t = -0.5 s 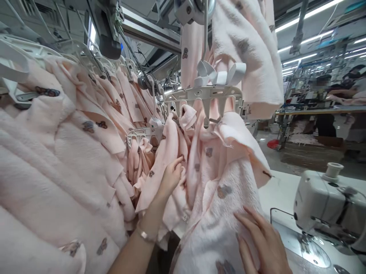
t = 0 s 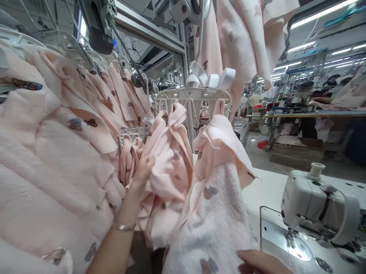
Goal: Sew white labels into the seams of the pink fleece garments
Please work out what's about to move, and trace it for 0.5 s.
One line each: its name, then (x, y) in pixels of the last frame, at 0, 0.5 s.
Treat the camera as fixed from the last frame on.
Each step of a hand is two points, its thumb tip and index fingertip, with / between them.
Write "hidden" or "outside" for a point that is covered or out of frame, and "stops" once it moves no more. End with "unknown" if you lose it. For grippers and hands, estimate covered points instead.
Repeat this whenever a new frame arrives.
pink fleece garment: (197, 186) (178, 199)
left hand: (161, 153)/(160, 156) (117, 166)/(119, 163)

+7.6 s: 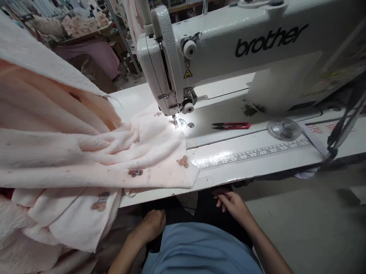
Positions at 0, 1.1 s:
left hand: (161, 218)/(164, 225) (159, 214)/(174, 213)
right hand: (216, 193)/(213, 196) (227, 199)/(222, 201)

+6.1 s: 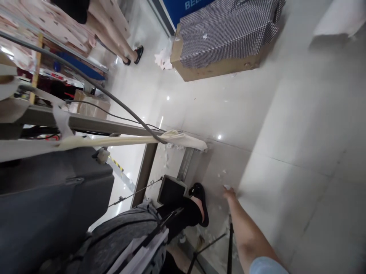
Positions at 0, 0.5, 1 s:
small white label: (227, 187) (218, 187) outside
right hand: (219, 187)/(222, 186) (214, 185)/(216, 183) outside

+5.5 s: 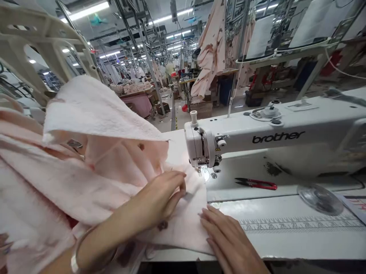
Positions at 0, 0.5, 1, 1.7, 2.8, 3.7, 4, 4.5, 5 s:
pink fleece garment: (97, 175) (107, 169) (114, 173) (115, 176) (123, 178) (120, 178) stops
small white label: (211, 213) (206, 201) (202, 190) (197, 185) (201, 185) stops
left hand: (178, 196)/(180, 199) (185, 175)/(186, 177) (202, 188)/(197, 192) (196, 181)/(195, 184) (199, 183)/(198, 186) (191, 194)/(196, 190) (198, 209)/(203, 191) stops
right hand: (215, 239)/(203, 222) (205, 225)/(201, 227) (209, 195)/(209, 196) (210, 194)/(207, 194) (213, 197)/(206, 188) (212, 198)/(206, 188) (212, 198)/(206, 187) (218, 193)/(212, 186) (217, 197)/(205, 185)

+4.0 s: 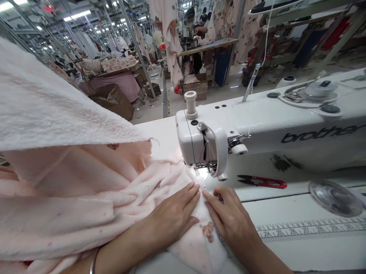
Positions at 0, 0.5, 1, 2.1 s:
pink fleece garment: (89, 194) (92, 194) (87, 196) (96, 186)
small white label: (201, 188) (203, 188) (201, 187) (195, 173)
left hand: (196, 220)/(201, 196) (198, 220)/(202, 196) (198, 219)/(202, 195) (190, 201)/(197, 183)
right hand: (213, 204)/(205, 191) (220, 199)/(212, 190) (218, 204)/(204, 189) (215, 191)/(199, 178)

